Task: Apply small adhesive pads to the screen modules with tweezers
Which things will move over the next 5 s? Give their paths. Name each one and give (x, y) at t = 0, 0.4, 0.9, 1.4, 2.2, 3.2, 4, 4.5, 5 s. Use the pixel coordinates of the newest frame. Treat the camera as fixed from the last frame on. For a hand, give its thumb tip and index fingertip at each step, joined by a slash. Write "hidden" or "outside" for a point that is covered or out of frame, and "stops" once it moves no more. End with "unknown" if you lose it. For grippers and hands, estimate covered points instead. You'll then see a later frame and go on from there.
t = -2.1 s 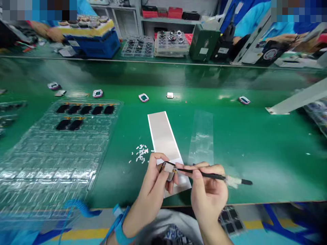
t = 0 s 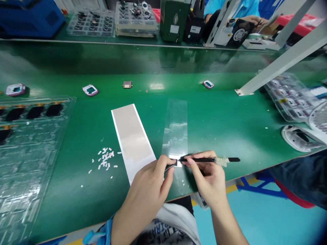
black tweezers with taped grip: (209, 160) (210, 160) (221, 163) (220, 183) (207, 184) (212, 182) (222, 173) (152, 68) (172, 69)
small screen module: (170, 167) (169, 166) (167, 168) (160, 168) (154, 165) (155, 166) (142, 169) (125, 75) (131, 78)
left hand: (173, 167)/(175, 167) (172, 168)/(174, 167) (173, 168)/(176, 166) (168, 168)/(175, 151) (160, 168)/(167, 143) (162, 167)/(168, 144) (151, 167)/(153, 137) outside/(0, 123) outside
right hand: (188, 158)/(186, 159) (189, 159)/(189, 159) (202, 159)/(207, 160) (190, 171)/(200, 177) (182, 173)/(193, 178) (184, 170)/(193, 174) (192, 161)/(182, 158) (141, 75)/(149, 86) (168, 71)/(167, 83)

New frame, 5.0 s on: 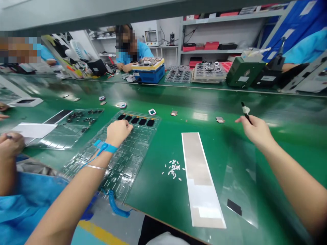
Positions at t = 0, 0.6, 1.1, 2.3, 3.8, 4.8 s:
black tweezers with taped grip: (247, 115) (203, 215) (202, 203) (202, 196) (208, 179) (207, 172)
left hand: (132, 123)/(130, 129) (184, 189)/(187, 189) (186, 184)/(189, 187) (186, 183)/(190, 184) (184, 185)/(184, 187) (187, 185)/(185, 186)
right hand: (242, 117)/(235, 124) (198, 189)/(192, 190) (200, 182)/(194, 183) (196, 179)/(192, 181) (187, 187)/(195, 193) (200, 176)/(199, 187)

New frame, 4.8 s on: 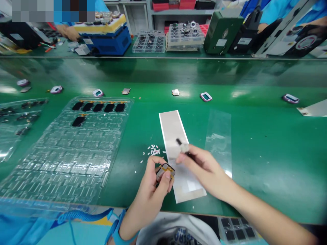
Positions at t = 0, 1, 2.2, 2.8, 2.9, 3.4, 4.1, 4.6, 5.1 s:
black tweezers with taped grip: (186, 150) (215, 182) (231, 186) (229, 186) (237, 188) (275, 189) (265, 187) (267, 187) (263, 186)
small screen module: (165, 173) hidden (179, 173) (177, 174) (175, 173) (196, 179) (211, 183) (208, 183) (208, 182)
left hand: (167, 168)/(165, 168) (168, 216)/(176, 221) (175, 168)/(178, 168) (177, 167)/(175, 169) (178, 167)/(173, 169) (198, 176)/(201, 179) (213, 185)/(217, 186) (211, 183)/(215, 182) (211, 183)/(215, 184)
right hand: (179, 156)/(179, 167) (197, 184)/(196, 188) (209, 177)/(213, 181) (207, 178)/(211, 182) (215, 178)/(219, 181) (245, 181)/(250, 180) (238, 180)/(238, 179) (241, 179)/(244, 179) (236, 180)/(238, 179)

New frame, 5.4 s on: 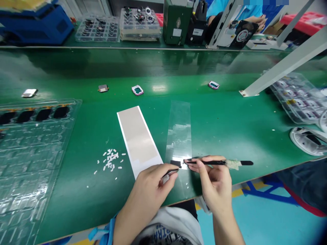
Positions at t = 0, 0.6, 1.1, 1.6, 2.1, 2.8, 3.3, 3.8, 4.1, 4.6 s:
black tweezers with taped grip: (217, 163) (222, 185) (217, 190) (215, 188) (215, 186) (215, 189) (215, 191) (215, 182) (212, 182) (212, 182)
small screen module: (170, 174) (167, 170) (165, 170) (164, 169) (165, 169) (165, 168) stops
left hand: (174, 173)/(178, 172) (171, 173)/(180, 161) (168, 174)/(172, 147) (166, 172)/(172, 145) (164, 172)/(171, 145) (164, 173)/(171, 146) (163, 173)/(171, 147) (165, 170)/(172, 146) stops
right hand: (199, 162)/(203, 160) (195, 177)/(204, 180) (188, 178)/(196, 184) (187, 177)/(195, 181) (188, 175)/(194, 180) (185, 176)/(193, 182) (185, 177)/(192, 181) (190, 173)/(197, 175) (187, 174)/(193, 177) (187, 173)/(196, 176)

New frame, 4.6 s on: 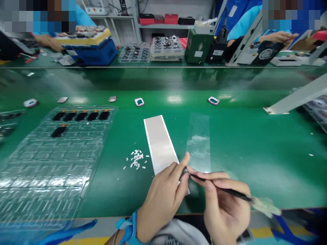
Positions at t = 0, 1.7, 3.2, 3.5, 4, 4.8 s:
black tweezers with taped grip: (236, 193) hidden (160, 186) (156, 187) (152, 158) (166, 155)
small screen module: (183, 173) (128, 101) stops
small screen module: (59, 132) (44, 131) (137, 169) (137, 172) (160, 190) (136, 172)
left hand: (185, 175)/(191, 154) (67, 126)/(58, 127) (147, 166)/(150, 169) (147, 169)/(150, 170) (159, 193)/(161, 195) (141, 168)/(143, 171)

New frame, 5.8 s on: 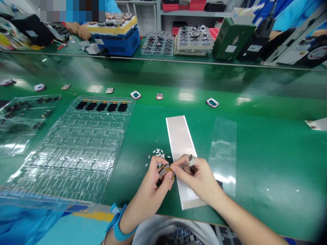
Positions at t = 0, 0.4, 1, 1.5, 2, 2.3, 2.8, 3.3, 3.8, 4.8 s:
black tweezers with taped grip: (192, 164) (253, 190) (248, 203) (266, 209) (245, 199) (245, 199) (246, 201) (240, 194) (243, 200) (270, 203)
small screen module: (165, 171) (193, 218) (193, 204) (192, 192) (190, 184) (191, 184) (191, 185) (190, 186) (187, 189) (217, 195)
left hand: (170, 170)/(167, 169) (190, 215)/(202, 208) (189, 216)/(203, 215) (196, 191)/(197, 188) (185, 178)/(190, 179) (186, 178)/(190, 179) (188, 179)/(190, 180) (190, 185)/(190, 181) (187, 182)/(186, 184) (221, 197)/(223, 196)
right hand: (173, 164)/(173, 171) (233, 187)/(227, 192) (222, 200)/(222, 202) (240, 197)/(248, 201) (218, 187)/(225, 192) (218, 187)/(226, 193) (218, 186)/(226, 193) (219, 185)/(226, 189) (217, 190)/(225, 195) (240, 194)/(242, 193)

